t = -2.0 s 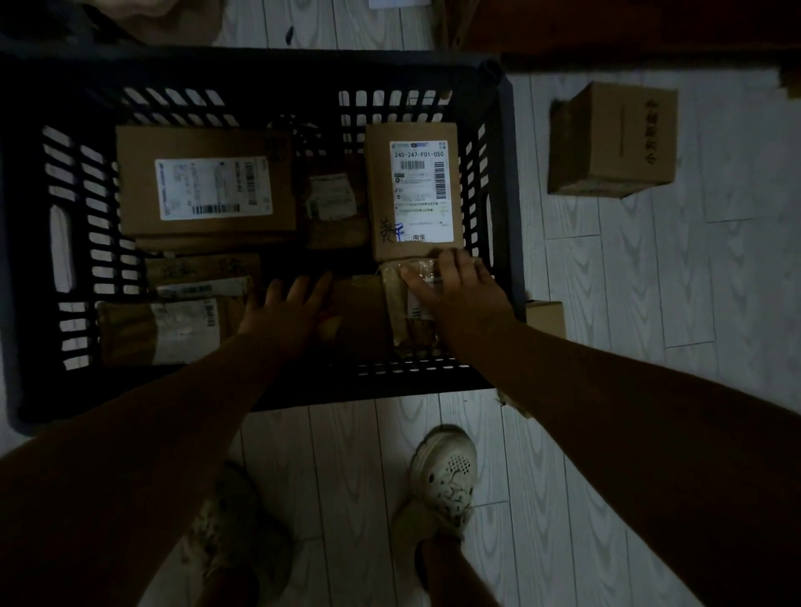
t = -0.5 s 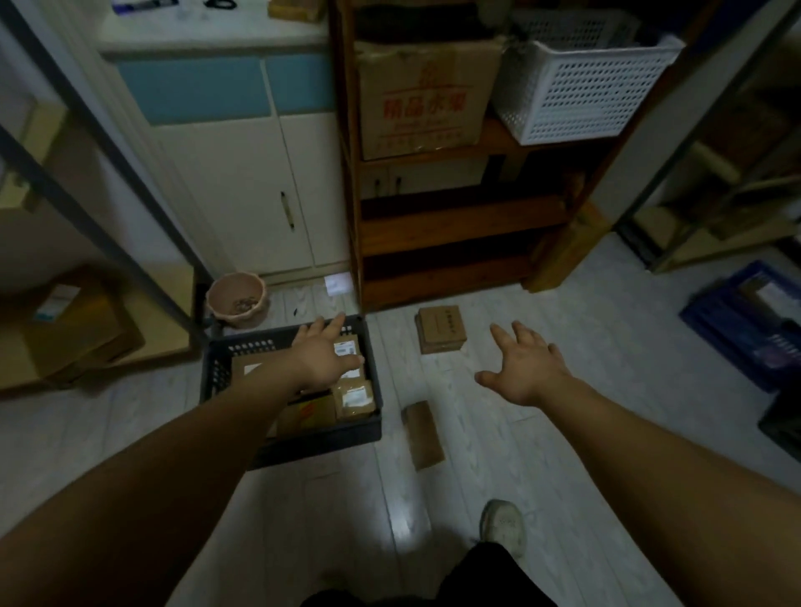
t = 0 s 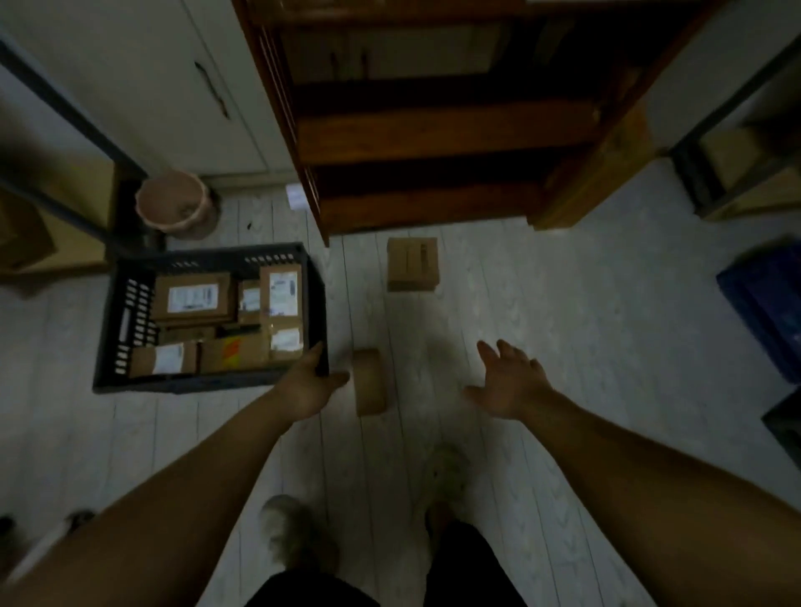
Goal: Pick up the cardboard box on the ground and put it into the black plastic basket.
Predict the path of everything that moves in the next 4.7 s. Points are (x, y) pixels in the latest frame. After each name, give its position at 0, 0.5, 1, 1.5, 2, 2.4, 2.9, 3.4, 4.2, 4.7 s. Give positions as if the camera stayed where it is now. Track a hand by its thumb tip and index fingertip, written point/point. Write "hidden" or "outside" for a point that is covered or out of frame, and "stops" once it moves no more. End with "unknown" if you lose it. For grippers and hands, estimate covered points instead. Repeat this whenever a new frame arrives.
long taped cardboard box with white label: (369, 382) (369, 382) (367, 371) (304, 330) outside outside outside outside (127, 234) (221, 284)
left hand: (349, 377)/(331, 343) (360, 392)/(341, 383) (365, 388)/(358, 381) (296, 366)/(287, 341) outside outside outside outside (111, 258)/(113, 221) (209, 301)/(209, 274)
right hand: (460, 383)/(482, 334) (391, 406)/(406, 380) (367, 400)/(374, 383) (305, 367)/(320, 332) outside outside outside outside (112, 279)/(143, 220) (222, 317)/(233, 279)

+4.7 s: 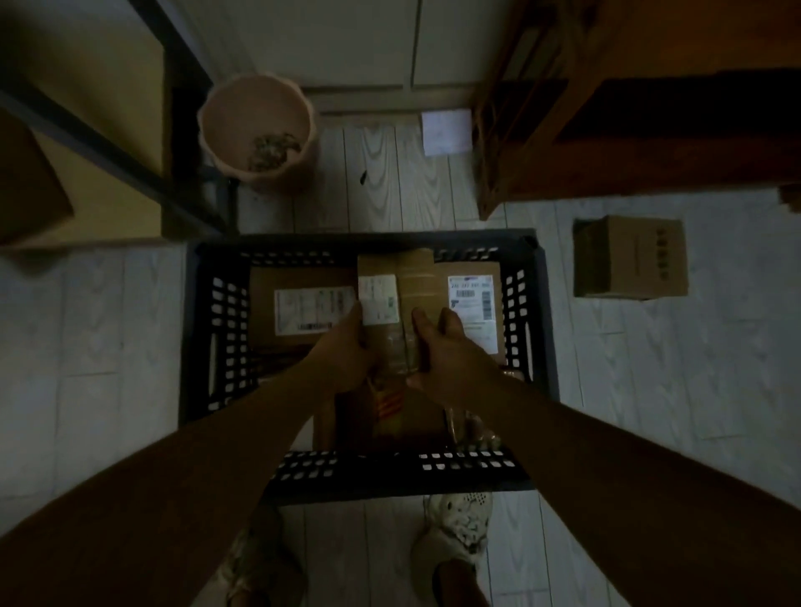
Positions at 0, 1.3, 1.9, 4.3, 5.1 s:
square cardboard box with printed Chinese characters: (632, 258) (632, 258) (632, 258) (676, 257) hidden

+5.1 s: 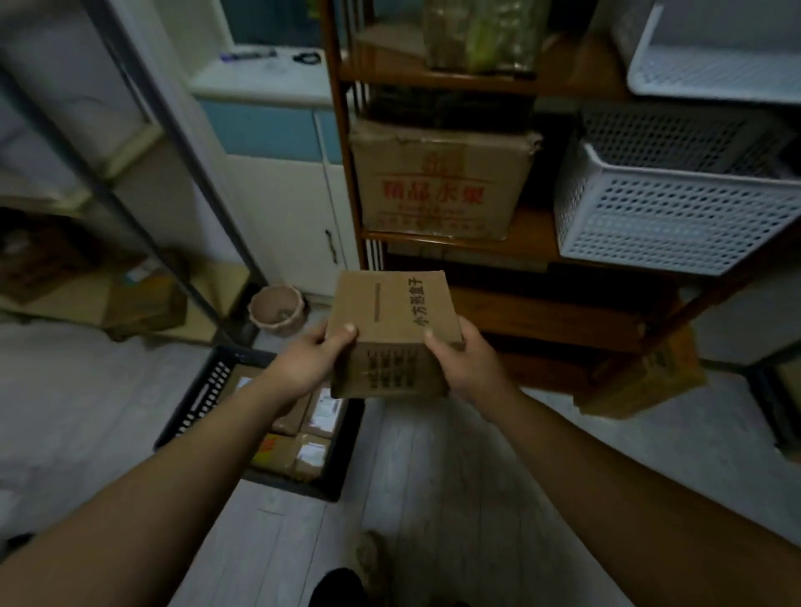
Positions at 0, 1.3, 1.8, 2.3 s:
square cardboard box with printed Chinese characters: (393, 328) (82, 294) (150, 298) (221, 372)
left hand: (353, 319)/(345, 312) (40, 290)/(20, 240) (128, 315)/(139, 286) (206, 390)/(207, 361)
right hand: (425, 331)/(433, 310) (112, 293)/(150, 244) (149, 310)/(175, 282) (215, 388)/(244, 366)

